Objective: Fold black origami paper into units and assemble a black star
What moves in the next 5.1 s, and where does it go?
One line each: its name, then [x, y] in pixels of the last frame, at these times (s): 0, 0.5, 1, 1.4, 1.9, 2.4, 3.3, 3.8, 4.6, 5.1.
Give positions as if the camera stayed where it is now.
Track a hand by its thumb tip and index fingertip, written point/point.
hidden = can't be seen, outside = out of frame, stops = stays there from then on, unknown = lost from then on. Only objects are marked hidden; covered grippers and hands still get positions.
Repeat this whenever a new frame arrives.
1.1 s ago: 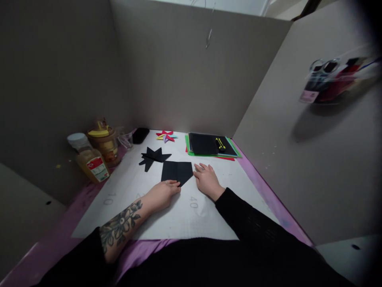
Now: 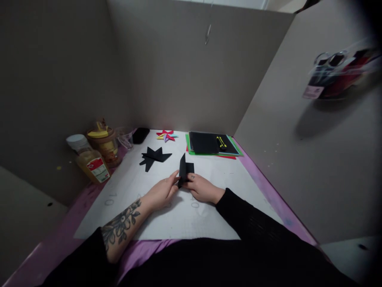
left hand: [176, 187]/[179, 171] [182, 198]/[186, 186] [175, 178]/[173, 165] [165, 185]/[176, 184] [170, 194]/[182, 193] [169, 174]/[171, 166] [185, 200]/[189, 190] [188, 203]/[189, 192] [188, 201]/[190, 192] [186, 198]/[187, 183]
right hand: [189, 188]/[179, 188] [199, 172]/[194, 167] [195, 172]/[186, 164] [188, 183]/[181, 181] [184, 179]/[183, 175] [189, 179]/[186, 177] [187, 179]/[185, 174] [198, 188]/[189, 187] [188, 174]/[187, 175] [187, 173]/[186, 176]

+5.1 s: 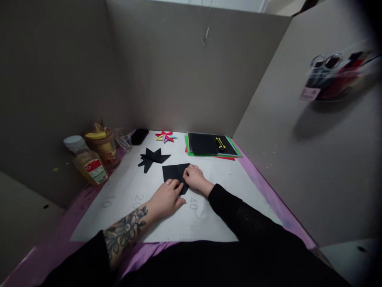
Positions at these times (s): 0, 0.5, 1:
right hand: [186, 175]/[185, 177] [186, 175]/[184, 176] [191, 192]/[183, 191]

